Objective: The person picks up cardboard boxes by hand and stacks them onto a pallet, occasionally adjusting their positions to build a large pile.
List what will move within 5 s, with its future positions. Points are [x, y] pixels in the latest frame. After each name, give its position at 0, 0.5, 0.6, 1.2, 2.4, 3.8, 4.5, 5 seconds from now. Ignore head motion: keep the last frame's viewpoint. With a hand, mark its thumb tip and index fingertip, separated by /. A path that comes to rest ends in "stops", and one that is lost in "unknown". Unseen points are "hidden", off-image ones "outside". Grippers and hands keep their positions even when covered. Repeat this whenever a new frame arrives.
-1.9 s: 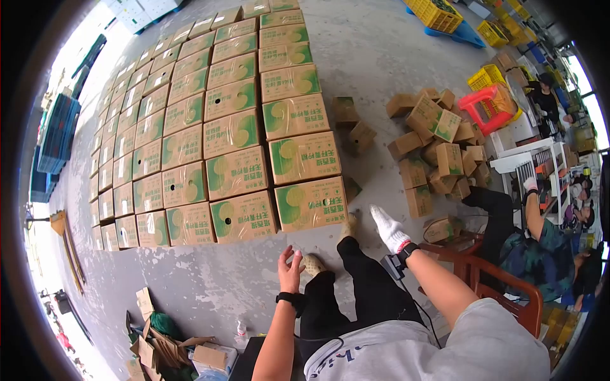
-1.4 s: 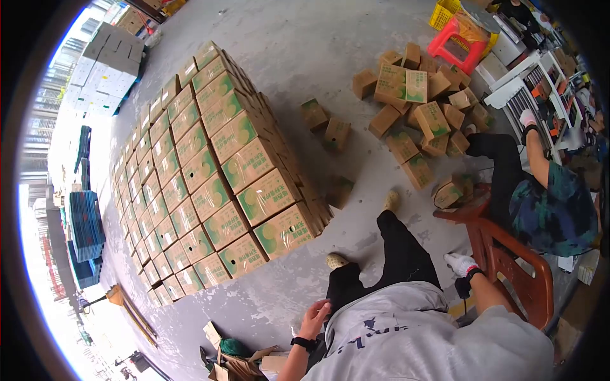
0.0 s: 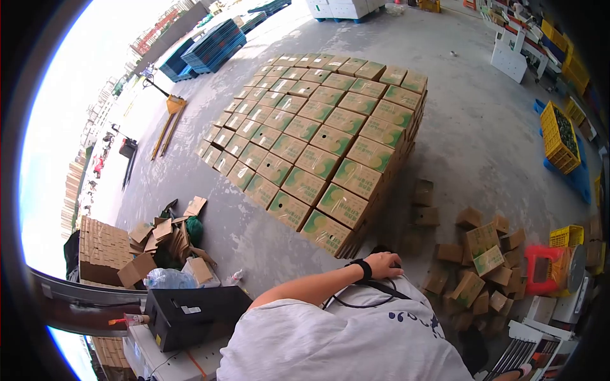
brown cardboard box with green lime print: [412, 240] [412, 240] [412, 240] [412, 240] [417, 252] [365, 272] [373, 277] [364, 276]
brown cardboard box with green lime print: [467, 288] [467, 288] [467, 288] [467, 288] [461, 277] [390, 273] stops
brown cardboard box with green lime print: [424, 303] [424, 303] [424, 303] [424, 303] [424, 303] [424, 303] [418, 294] [397, 280]
left hand: [402, 273]/[398, 262] [408, 207]/[402, 205] [415, 200]/[409, 200] [446, 250]/[442, 246] [439, 254]/[433, 252] [369, 282]/[359, 265] [379, 286]/[375, 268] [366, 285]/[363, 268]
right hand: [455, 319]/[449, 317] [473, 277]/[468, 274] [465, 282]/[461, 281] [492, 292]/[491, 300] [461, 287]/[469, 281] [387, 273]/[397, 262] [413, 296]/[432, 292] [402, 280]/[417, 277]

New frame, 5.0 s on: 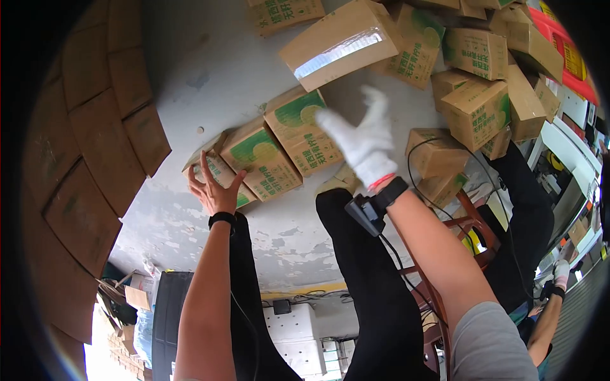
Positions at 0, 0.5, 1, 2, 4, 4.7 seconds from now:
brown cardboard box with green lime print: [217, 173] [216, 162] [216, 162] [216, 173] [217, 179] [185, 203]
brown cardboard box with green lime print: [262, 160] [262, 160] [262, 160] [262, 160] [255, 160] [200, 175]
brown cardboard box with green lime print: [304, 130] [304, 130] [304, 130] [304, 130] [304, 133] [242, 117]
brown cardboard box with green lime print: [341, 44] [363, 35] [368, 81] [355, 107] [364, 109] [332, 66]
brown cardboard box with green lime print: [414, 46] [414, 46] [414, 46] [415, 59] [424, 85] [414, 74]
left hand: [244, 176]/[201, 153] [328, 56]/[299, 28] [387, 165]/[376, 136] [226, 178]/[199, 192] [202, 179]/[219, 177] [170, 191]/[183, 179]
right hand: [324, 119]/[370, 83] [348, 48]/[360, 42] [375, 119]/[399, 73] [402, 70]/[445, 39] [424, 67]/[424, 63] [457, 97]/[446, 92]

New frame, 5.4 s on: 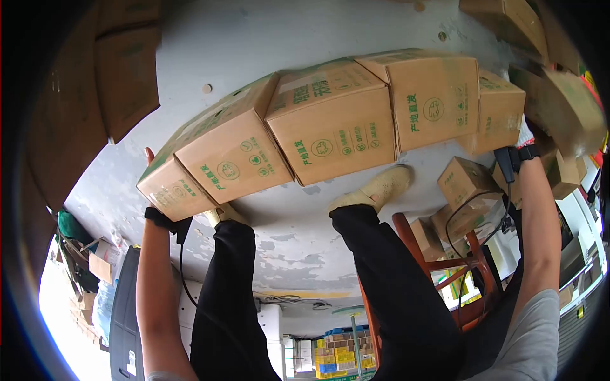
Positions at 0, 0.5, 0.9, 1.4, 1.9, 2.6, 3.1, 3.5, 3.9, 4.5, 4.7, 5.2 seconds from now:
brown cardboard box with green lime print: [173, 186] [173, 185] [166, 223] hidden hidden hidden hidden hidden hidden hidden hidden hidden
brown cardboard box with green lime print: [234, 145] [233, 142] [227, 192] outside hidden hidden hidden hidden hidden hidden hidden hidden
brown cardboard box with green lime print: [332, 122] [330, 116] [333, 172] outside hidden hidden hidden hidden hidden hidden hidden hidden
brown cardboard box with green lime print: [429, 98] [429, 91] [435, 151] hidden hidden hidden hidden hidden hidden hidden hidden hidden
brown cardboard box with green lime print: [496, 112] [496, 106] [508, 152] hidden hidden hidden hidden hidden hidden hidden hidden hidden
left hand: [150, 151]/[183, 148] [155, 148]/[179, 132] [146, 195]/[166, 167] unknown
right hand: [543, 217]/[532, 206] [535, 249]/[524, 239] [511, 284]/[501, 276] outside unknown

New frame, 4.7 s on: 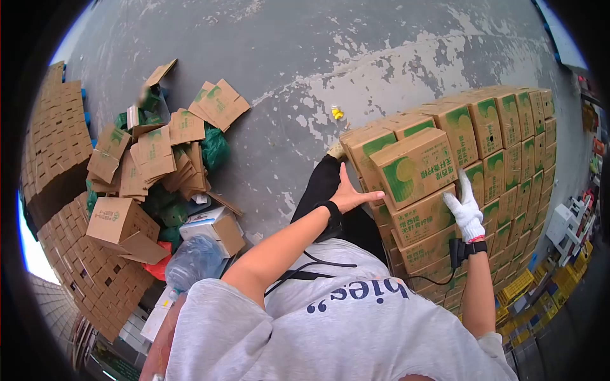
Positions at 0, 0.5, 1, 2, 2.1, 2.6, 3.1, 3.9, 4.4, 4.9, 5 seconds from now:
brown cardboard box with green lime print: [414, 168] [403, 162] stops
brown cardboard box with green lime print: [431, 250] [431, 250] [431, 250] [441, 256] [433, 250] [421, 246] [416, 248] stops
brown cardboard box with green lime print: [435, 274] [435, 274] [435, 274] [435, 274] [435, 274] [435, 274] [424, 275] [418, 263] [416, 273] stops
brown cardboard box with green lime print: [439, 291] [439, 291] [439, 291] [435, 289] [435, 289] [425, 289] [419, 285] [419, 285] [419, 280] [421, 271] [421, 270]
left hand: [381, 195]/[339, 163] [384, 180]/[350, 141] [378, 167]/[352, 132] [451, 250]/[473, 231] [450, 247]/[472, 233] [437, 256]/[447, 242] [436, 262]/[444, 246] [438, 252]/[441, 236] [438, 280]/[440, 258] stops
right hand: [446, 195]/[461, 172] [435, 161]/[442, 158] [437, 181]/[442, 170] [449, 297]/[450, 300] [446, 297]/[447, 297] [434, 297]/[432, 293] [429, 296]/[427, 290] [407, 302]/[402, 300] [381, 286]/[402, 292] [383, 269]/[392, 269] [387, 258]/[394, 264]

